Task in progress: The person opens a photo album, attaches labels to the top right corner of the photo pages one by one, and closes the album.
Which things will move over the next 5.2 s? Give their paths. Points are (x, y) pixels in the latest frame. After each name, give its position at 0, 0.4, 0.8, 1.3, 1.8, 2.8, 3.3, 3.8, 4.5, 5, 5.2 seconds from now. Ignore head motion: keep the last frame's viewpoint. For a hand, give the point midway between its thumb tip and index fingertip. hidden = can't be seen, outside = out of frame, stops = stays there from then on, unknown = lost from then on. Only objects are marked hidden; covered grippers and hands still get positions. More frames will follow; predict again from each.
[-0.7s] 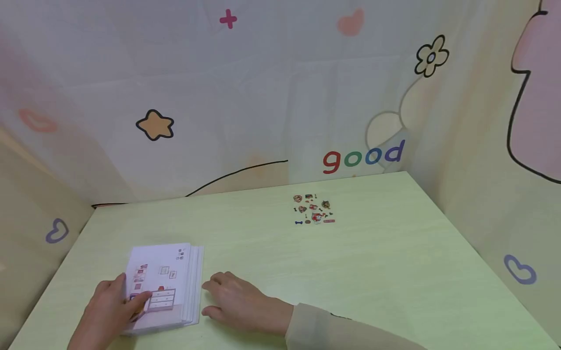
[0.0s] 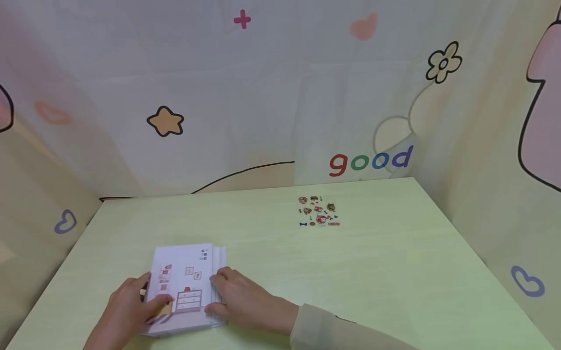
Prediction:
white photo album: (184, 288) (189, 288) (197, 289) (203, 290) (210, 290) (244, 294) (256, 294) (269, 295) stops
left hand: (173, 278) (178, 280) (184, 278) (191, 279) (197, 280) (228, 281) (242, 281) (253, 282) (257, 283) (271, 291) (283, 298)
right hand: (216, 286) (223, 291) (229, 294) (236, 296) (242, 298) (274, 303) (286, 303) (297, 304) (300, 297) (298, 286) (297, 277)

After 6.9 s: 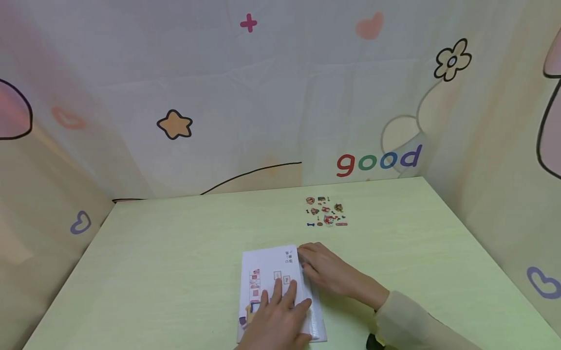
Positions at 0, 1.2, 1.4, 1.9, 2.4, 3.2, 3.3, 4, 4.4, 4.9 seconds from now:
white photo album: (279, 294) (277, 294) (276, 294) (274, 296) (267, 295) (259, 297) (259, 298) (249, 298) stops
left hand: (312, 308) (276, 293) (268, 291) (248, 288) (230, 287) (212, 289) (211, 290) (196, 304) (200, 308) (209, 314)
right hand: (302, 251) (291, 255) (292, 256) (292, 258) stops

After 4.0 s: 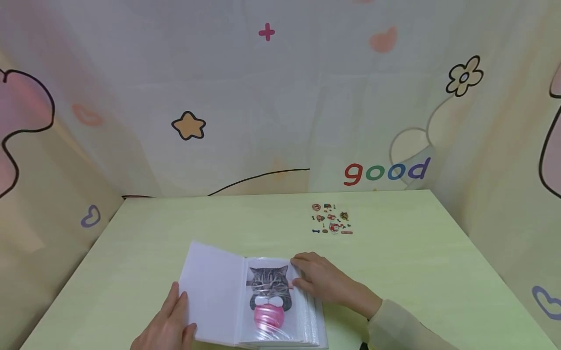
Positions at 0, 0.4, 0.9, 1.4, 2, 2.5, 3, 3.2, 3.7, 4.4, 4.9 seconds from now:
left hand: (200, 301) (204, 305) (212, 312) (213, 316) (213, 321) (213, 322) (213, 322) (219, 311) (236, 289) (270, 268) (281, 251)
right hand: (295, 264) (296, 265) (296, 265) (296, 265) (296, 265) (295, 264) (296, 263) (299, 258) (309, 249) (328, 232) (329, 224)

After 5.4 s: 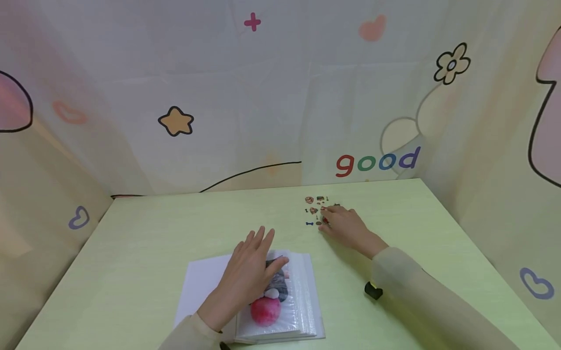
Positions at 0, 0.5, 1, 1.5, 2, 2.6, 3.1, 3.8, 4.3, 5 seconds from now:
clear sheet of cartoon stickers: (324, 211) (327, 215) (333, 230) (339, 244) (344, 257) (352, 270) (357, 280) stops
small round cartoon sticker: (309, 199) (312, 203) (316, 218) (320, 231) (325, 242) (332, 253) (335, 262) stops
left hand: (283, 240) (287, 246) (293, 250) (302, 253) (314, 257) (329, 268) (333, 277) stops
right hand: (322, 217) (326, 225) (332, 238) (340, 252) (344, 262) (349, 276) (354, 286) (338, 258) (334, 259) (335, 262)

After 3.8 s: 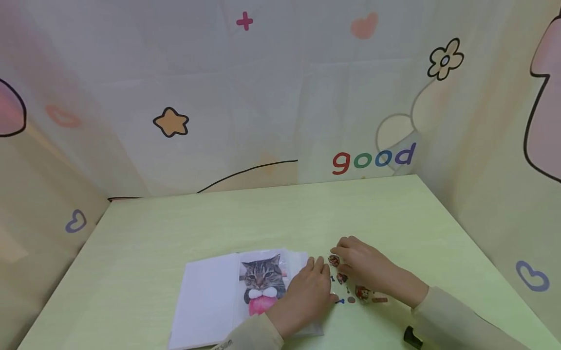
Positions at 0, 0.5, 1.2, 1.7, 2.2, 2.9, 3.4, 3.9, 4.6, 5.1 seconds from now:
clear sheet of cartoon stickers: (355, 279) (351, 277) (354, 277) (353, 278) (354, 279) (355, 279) (344, 282) stops
small round cartoon sticker: (334, 261) (333, 261) (334, 260) (335, 261) (335, 260) (337, 260) (337, 259) (333, 249) (303, 247) (286, 252)
left hand: (331, 273) (333, 275) (332, 276) (332, 275) (332, 276) (332, 278) (332, 277) (309, 271) (276, 272) (277, 277)
right hand: (336, 256) (331, 257) (333, 259) (333, 256) (335, 252) (336, 252) (336, 250) (332, 242) (303, 239) (287, 244)

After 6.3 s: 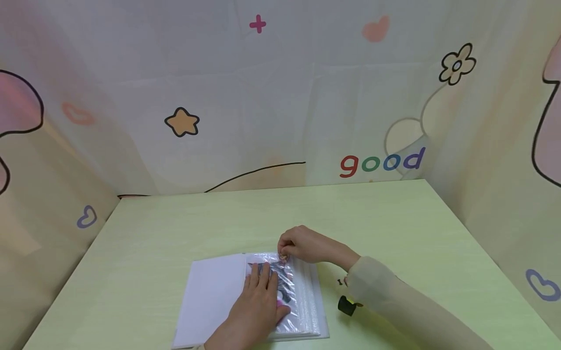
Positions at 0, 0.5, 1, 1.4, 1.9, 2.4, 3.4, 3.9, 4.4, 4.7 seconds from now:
right hand: (284, 248) (284, 251) (288, 240) (289, 250) (285, 271) (285, 271) (293, 254) (284, 271) (286, 265) (286, 264)

